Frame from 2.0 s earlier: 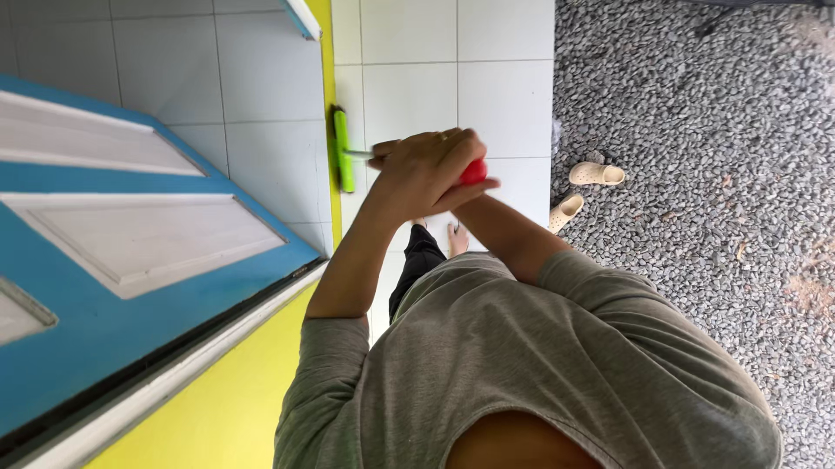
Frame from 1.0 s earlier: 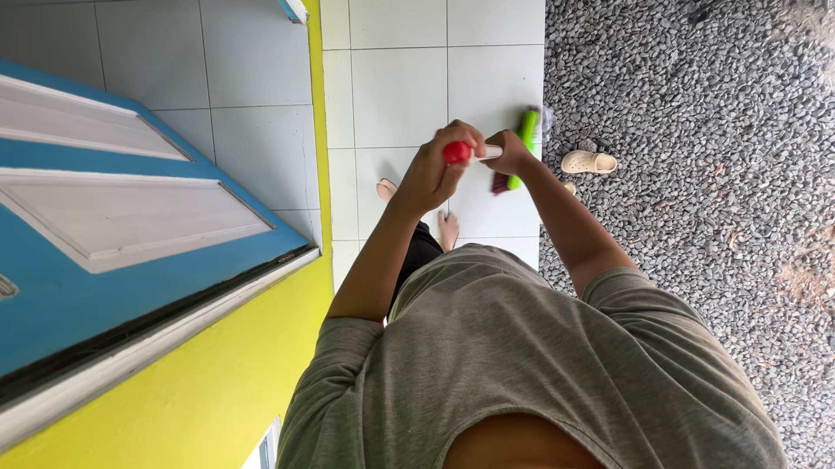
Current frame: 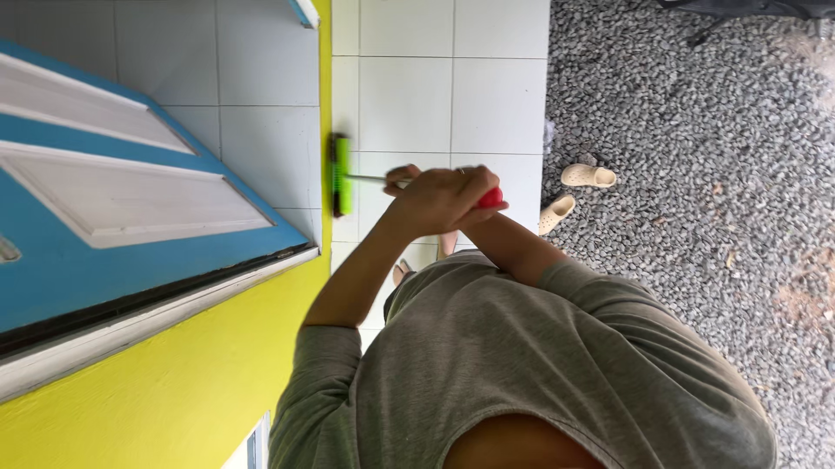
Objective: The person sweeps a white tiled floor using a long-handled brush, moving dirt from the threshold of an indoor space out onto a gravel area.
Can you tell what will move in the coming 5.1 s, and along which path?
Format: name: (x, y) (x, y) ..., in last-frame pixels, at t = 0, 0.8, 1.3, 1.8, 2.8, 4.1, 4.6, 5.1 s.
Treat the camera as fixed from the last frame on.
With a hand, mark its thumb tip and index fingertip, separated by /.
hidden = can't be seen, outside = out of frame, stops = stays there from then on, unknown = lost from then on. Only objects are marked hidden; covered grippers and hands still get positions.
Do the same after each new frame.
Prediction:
green broom with white handle and red cap: (378, 180) (480, 187) (448, 205) (327, 229) (459, 220) (443, 296) (462, 303) (317, 343)
left hand: (505, 211)/(490, 185) (465, 210)/(465, 190) (372, 223)/(378, 211) (422, 306)/(396, 281) (397, 244)/(402, 233) (417, 364)/(412, 349) (399, 352)/(398, 345) (418, 446)/(396, 426)
right hand: (421, 166)/(390, 178) (474, 197)/(474, 188) (461, 204)/(461, 192) (346, 244)/(359, 241) (470, 215)/(468, 210) (441, 265)/(442, 262) (474, 279)/(472, 272) (347, 345)/(346, 330)

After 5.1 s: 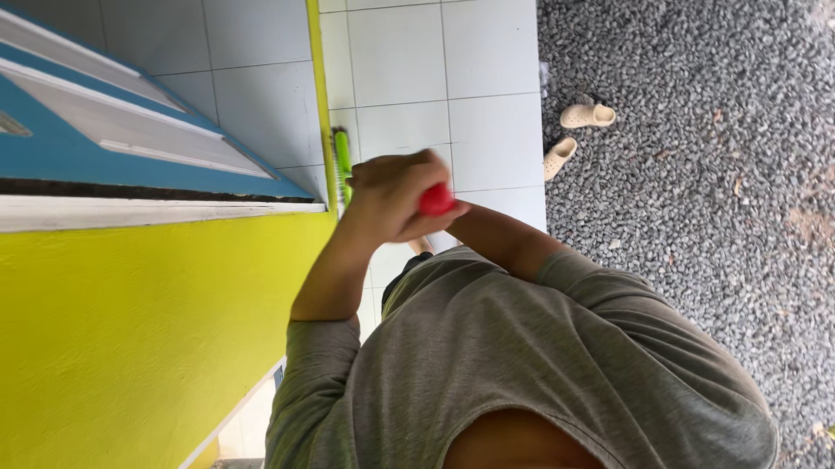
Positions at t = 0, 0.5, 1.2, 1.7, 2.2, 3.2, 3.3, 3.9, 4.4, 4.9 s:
green broom with white handle and red cap: (347, 169) (422, 144) (473, 156) (373, 165) (496, 175) (449, 301) (423, 277) (500, 248) (505, 274) (392, 352)
left hand: (465, 212)/(442, 180) (469, 206)/(462, 173) (426, 158)/(426, 146) (489, 225)/(466, 201) (530, 218)/(521, 194) (501, 399)/(502, 393) (546, 339)/(530, 327) (530, 328)/(525, 313) (470, 319)/(464, 313) outside
right hand: (373, 211)/(370, 199) (418, 190)/(416, 178) (471, 165)/(473, 161) (379, 208)/(392, 203) (459, 197)/(463, 187) (409, 285)/(419, 276) (423, 286)/(428, 277) (468, 255)/(472, 236) (499, 257)/(504, 249) (366, 334)/(380, 324)

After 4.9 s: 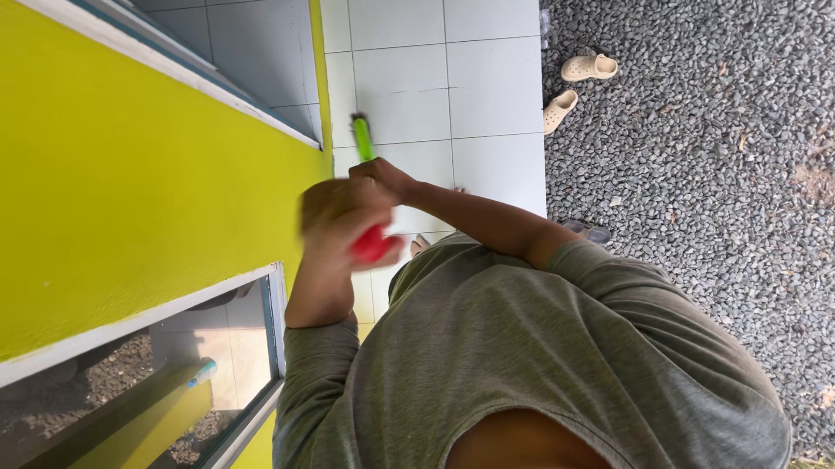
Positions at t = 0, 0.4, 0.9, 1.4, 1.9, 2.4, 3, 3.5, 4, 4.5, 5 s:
green broom with white handle and red cap: (365, 162) (421, 154) (502, 173) (404, 217) (350, 236) (478, 221) (414, 282) (387, 256) (483, 247) (459, 296) (428, 335)
left hand: (412, 233)/(387, 215) (478, 215)/(465, 191) (487, 194)/(481, 179) (334, 296)/(318, 269) (448, 292)/(427, 275) (453, 247)/(445, 235) (359, 382)/(343, 352) (485, 323)/(472, 304) (467, 275)/(456, 267) (409, 362)/(394, 355) (530, 373)/(521, 353)
right hand: (346, 186)/(362, 183) (420, 190)/(415, 182) (503, 176)/(497, 162) (411, 195)/(416, 191) (371, 247)/(374, 240) (475, 215)/(478, 210) (417, 261)/(427, 259) (394, 248)/(396, 246) (479, 242)/(480, 232) (459, 273)/(463, 270) (432, 340)/(413, 328)

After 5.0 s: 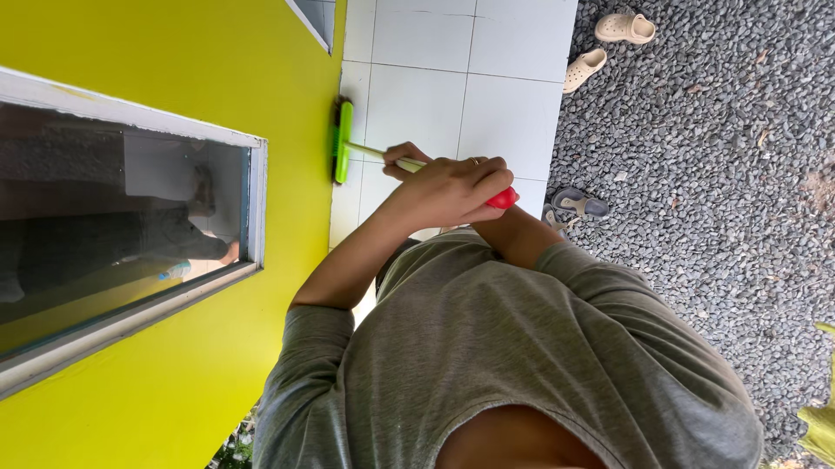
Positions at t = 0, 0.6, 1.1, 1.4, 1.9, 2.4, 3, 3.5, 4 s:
green broom with white handle and red cap: (407, 164) (469, 182) (441, 198) (337, 238) (385, 191) (465, 204) (316, 255) (315, 247) (438, 264)
left hand: (508, 209)/(502, 180) (452, 215)/(441, 194) (356, 212)/(348, 204) (287, 368)/(245, 362) (405, 267)/(394, 247) (428, 240)/(423, 228) (157, 381)/(150, 359) (334, 350)/(312, 333) (395, 304)/(385, 294)
right hand: (411, 182)/(394, 174) (460, 191)/(466, 184) (456, 193)/(465, 191) (331, 212)/(345, 213) (387, 207)/(390, 202) (465, 193)/(477, 195) (346, 222)/(360, 229) (334, 256)/(347, 258) (448, 249)/(448, 246)

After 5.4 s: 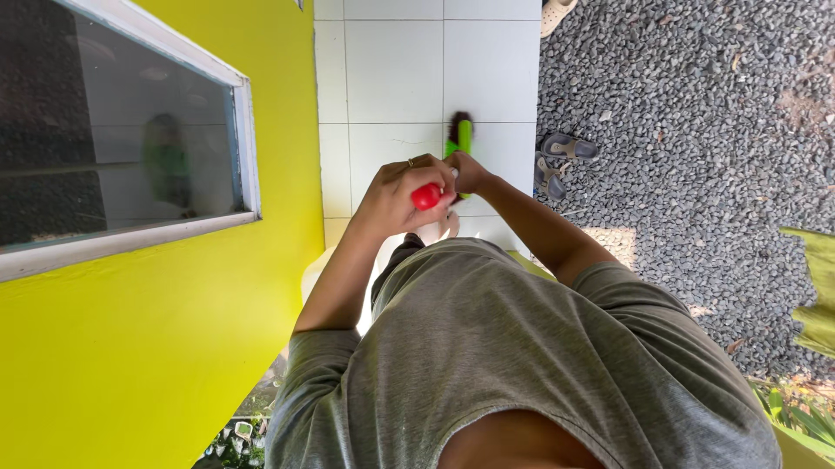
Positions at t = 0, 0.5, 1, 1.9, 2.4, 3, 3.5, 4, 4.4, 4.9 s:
green broom with white handle and red cap: (454, 169) (487, 185) (383, 268) (427, 205) (428, 207) (303, 269) (420, 240) (447, 258) (361, 341) (402, 266)
left hand: (457, 198)/(438, 177) (446, 194)/(437, 186) (456, 426)/(421, 395) (411, 263)/(398, 235) (375, 240)/(367, 228) (313, 359)/(294, 359) (422, 306)/(412, 288) (401, 296)/(386, 290) outside (412, 341)/(397, 324)
right hand: (437, 190)/(437, 183) (492, 188)/(492, 185) (356, 246)/(383, 240) (428, 208)/(439, 206) (448, 204)/(450, 198) (308, 258)/(325, 255) (419, 227)/(423, 230) (470, 245)/(473, 242) (356, 298)/(378, 294) (401, 253)/(416, 252)

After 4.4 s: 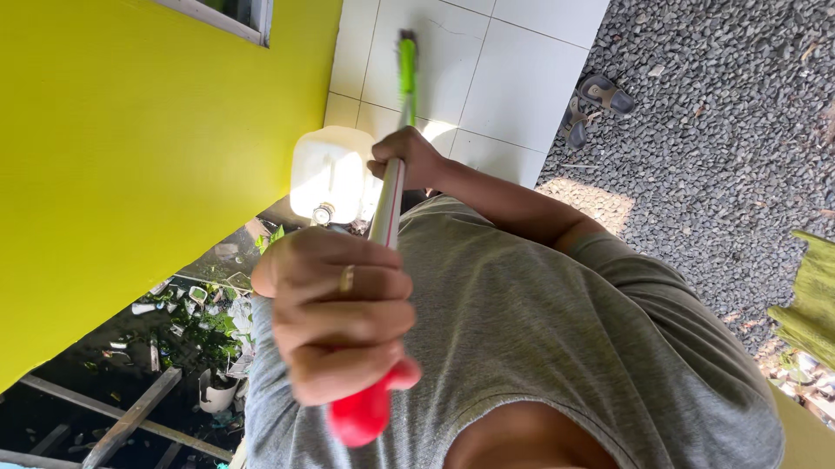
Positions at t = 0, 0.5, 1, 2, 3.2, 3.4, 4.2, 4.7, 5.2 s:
green broom with white handle and red cap: (393, 185) (445, 127) (468, 124) (470, 43) (610, 70) (626, 126) (690, 57) (609, 84) (608, 58)
left hand: (426, 349)/(398, 328) (459, 195)/(454, 162) (415, 137)/(404, 120) (474, 45)/(471, 10) (689, 174)/(727, 141) (656, 156)/(699, 132) outside (638, 64)/(669, 36) (680, 6)/outside
right hand: (375, 159)/(401, 161) (431, 130)/(449, 132) (478, 126)/(490, 121) (440, 55)/(453, 58) (542, 129)/(547, 143) (575, 125)/(579, 138) (608, 44)/(598, 65) (572, 90)/(564, 105) (565, 62)/(551, 79)

